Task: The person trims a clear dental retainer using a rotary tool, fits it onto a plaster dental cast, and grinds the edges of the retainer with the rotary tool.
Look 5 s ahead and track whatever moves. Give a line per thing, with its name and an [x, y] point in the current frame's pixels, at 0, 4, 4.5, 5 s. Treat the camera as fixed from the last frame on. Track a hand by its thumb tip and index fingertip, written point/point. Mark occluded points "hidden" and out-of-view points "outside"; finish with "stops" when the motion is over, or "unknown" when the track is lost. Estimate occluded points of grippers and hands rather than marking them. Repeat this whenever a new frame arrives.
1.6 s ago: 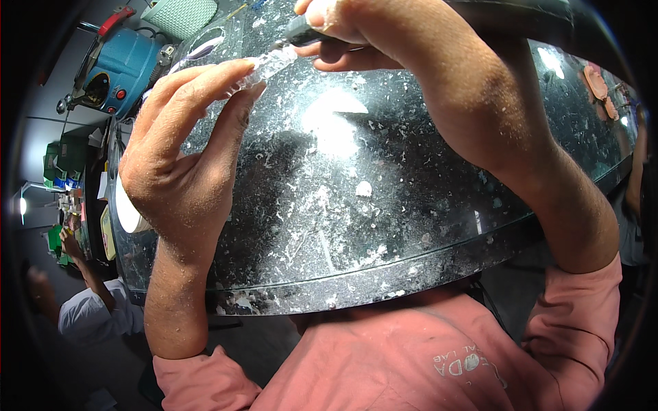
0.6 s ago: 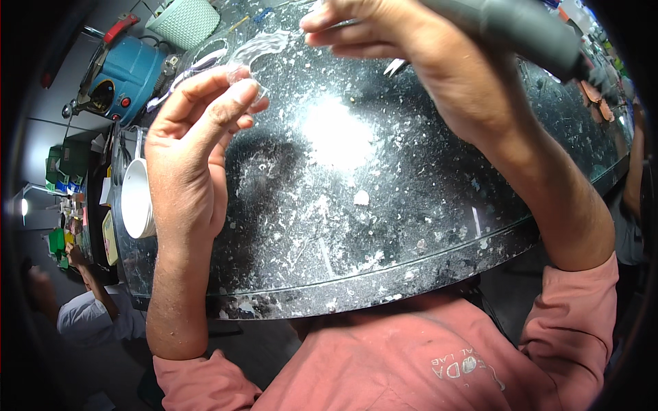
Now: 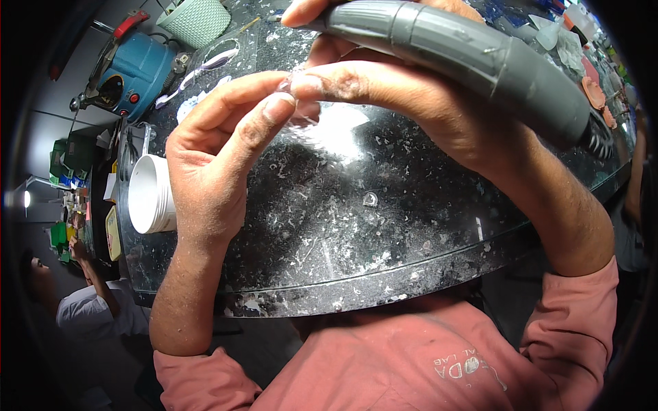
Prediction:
left hand: [286, 118]/[286, 79] [292, 125]/[283, 111] [284, 120]/[273, 101] [287, 121]/[276, 99]

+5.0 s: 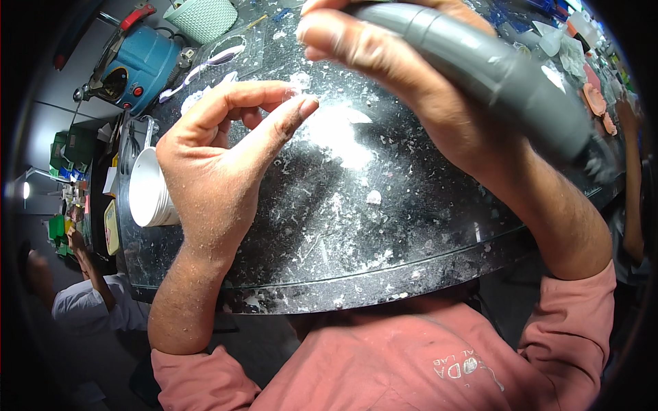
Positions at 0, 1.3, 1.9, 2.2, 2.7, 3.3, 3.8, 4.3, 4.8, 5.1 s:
clear dental retainer: [298, 85] [287, 75] [285, 74] [280, 75] [305, 91] [318, 96] [319, 96] [316, 96] [304, 81] [298, 88]
gray rotary tool: hidden [501, 33] [487, 28] [474, 25] [493, 41] [515, 64] [523, 67] [509, 69] [469, 51] [458, 50]
left hand: [294, 117]/[284, 95] [275, 111]/[267, 78] [275, 108]/[267, 76] [271, 112]/[265, 79] [288, 122]/[290, 91] [298, 129]/[301, 96] [299, 130]/[302, 97] [296, 128]/[298, 95] [286, 113]/[277, 74] [288, 110]/[280, 70]

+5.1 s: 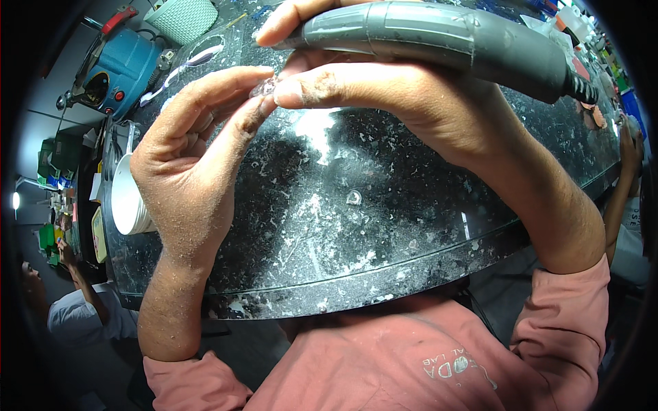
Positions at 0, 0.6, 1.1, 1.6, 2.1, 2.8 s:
clear dental retainer: [266, 87] [259, 85] [254, 84] [249, 82] [260, 88] [261, 92]
gray rotary tool: [432, 36] [465, 15] [477, 36] [450, 23] [465, 37] [457, 43]
left hand: [262, 110]/[253, 69] [242, 97]/[247, 61] [246, 108]/[235, 75] [240, 106]/[232, 78] [257, 113]/[248, 83] [258, 119]/[248, 90]
right hand: [362, 3]/[274, 30] outside [340, 18]/[306, 10] [304, 35]/[278, 24] [306, 57]/[282, 38] [277, 74]/[257, 53]

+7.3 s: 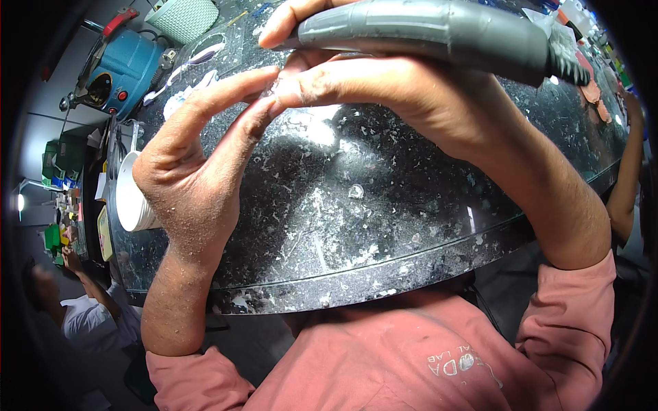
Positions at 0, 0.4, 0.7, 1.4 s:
gray rotary tool: [422, 29] [396, 19] [384, 21] [440, 39]
left hand: [262, 114]/[256, 75] [267, 110]/[264, 77] [255, 117]/[254, 79] [231, 93]/[278, 89]
right hand: [299, 76]/[274, 38] [321, 68]/[291, 38] [324, 75]/[282, 45] [309, 56]/[278, 21]

